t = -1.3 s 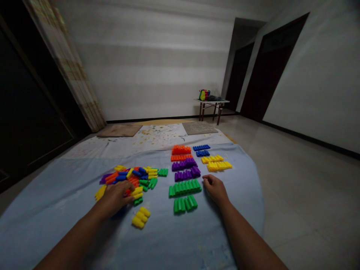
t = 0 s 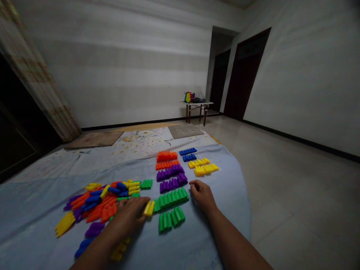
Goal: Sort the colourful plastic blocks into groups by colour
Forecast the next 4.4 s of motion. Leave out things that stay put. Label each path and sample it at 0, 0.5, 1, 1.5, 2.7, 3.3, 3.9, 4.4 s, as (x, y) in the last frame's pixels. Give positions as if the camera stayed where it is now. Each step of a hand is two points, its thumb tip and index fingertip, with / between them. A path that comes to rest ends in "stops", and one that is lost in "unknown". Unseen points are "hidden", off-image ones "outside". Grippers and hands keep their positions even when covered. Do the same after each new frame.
yellow plastic block: (149, 208) (169, 171) (193, 160) (193, 162) stops
yellow plastic block: (133, 187) (133, 187) (133, 187) (133, 187) (136, 186) (147, 205) (144, 200) (164, 195)
left hand: (144, 217)/(151, 201) (169, 177)/(168, 171) (193, 163)/(192, 158) (192, 161)/(189, 155) (134, 184)/(136, 178) (145, 205)/(145, 201) (143, 202)/(141, 194) (161, 203)/(162, 191)
right hand: (192, 185)/(189, 185) (190, 183)/(186, 183) (190, 185)/(185, 184) (190, 184)/(185, 183) (189, 186)/(185, 186) (190, 185)/(185, 185) (190, 185)/(185, 184) (182, 190)/(179, 184)

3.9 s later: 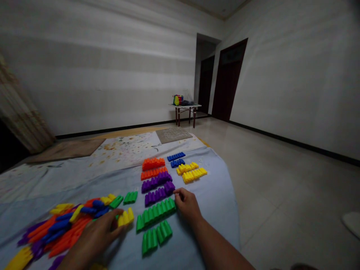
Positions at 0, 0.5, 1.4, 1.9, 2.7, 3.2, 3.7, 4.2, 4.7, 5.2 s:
yellow plastic block: (125, 218) (148, 211) (203, 168) (200, 171) (195, 179) (195, 179) (195, 179) hidden hidden hidden
yellow plastic block: outside outside outside outside outside outside (102, 267) (171, 186) (201, 169) (199, 173)
left hand: (125, 221)/(124, 211) (145, 220)/(147, 205) (135, 233)/(136, 223) unknown
right hand: (178, 195)/(173, 194) (168, 202)/(166, 195) (207, 166)/(205, 165) (205, 168)/(204, 167) (120, 260)/(117, 247) outside outside/(109, 255) (176, 191)/(168, 179) (205, 172)/(198, 165) (188, 176)/(181, 171)

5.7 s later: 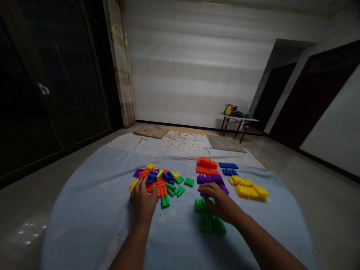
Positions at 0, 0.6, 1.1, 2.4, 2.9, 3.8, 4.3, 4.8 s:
yellow plastic block: (134, 184) (145, 182) (169, 189) stops
blue plastic block: (147, 210) (147, 210) (147, 210) hidden hidden (169, 227) (212, 178) (226, 161)
left hand: (152, 185)/(148, 177) (157, 187)/(153, 181) (181, 194)/(178, 188) (140, 183)/(145, 180) (140, 183)/(147, 182) stops
right hand: (206, 198)/(197, 192) (201, 207)/(192, 200) (198, 203)/(190, 196) (156, 219)/(151, 212) (165, 236)/(157, 225) (169, 239)/(165, 220) (216, 185)/(210, 175) (227, 165)/(223, 159)

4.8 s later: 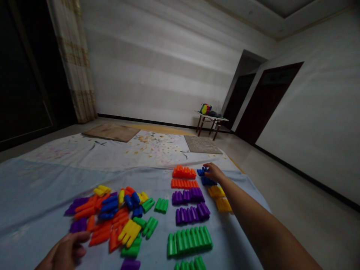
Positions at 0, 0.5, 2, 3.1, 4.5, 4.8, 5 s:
blue plastic block: (205, 170) (209, 171) (209, 179) (209, 179) hidden hidden hidden
blue plastic block: (129, 202) (129, 202) (126, 212) (140, 232) (209, 171) stops
right hand: (206, 174)/(203, 167) (207, 173)/(202, 166) (138, 207)/(135, 202) (150, 236)/(143, 212) (214, 174)/(206, 168) (214, 174)/(206, 167) (200, 173)/(193, 168)

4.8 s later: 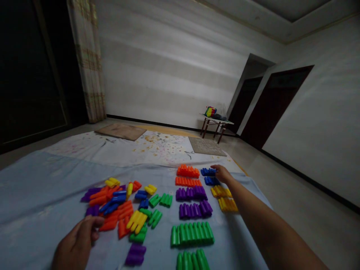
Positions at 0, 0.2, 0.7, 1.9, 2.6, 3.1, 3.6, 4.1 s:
blue plastic block: (142, 195) (142, 195) (141, 196) (143, 222) (198, 179) (216, 176) (216, 180) (216, 186)
right hand: (217, 174)/(210, 168) (203, 172)/(197, 167) (141, 201)/(142, 197) (138, 243)/(142, 214) (199, 186)/(195, 174) (218, 181)/(213, 173) unknown

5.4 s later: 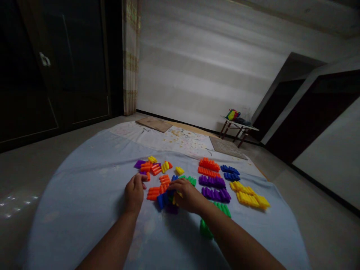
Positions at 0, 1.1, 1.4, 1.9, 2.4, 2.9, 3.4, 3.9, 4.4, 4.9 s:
blue plastic block: (163, 200) (164, 222) (170, 210) (228, 166) (227, 170) (229, 172) (233, 174) stops
right hand: (175, 197)/(165, 193) (166, 235)/(156, 216) (171, 222)/(164, 201) (230, 171)/(225, 163) (230, 176)/(224, 170) (228, 172)/(222, 166) (185, 193)/(178, 185) (177, 188)/(173, 185) (176, 192)/(175, 184) (175, 192)/(173, 185)

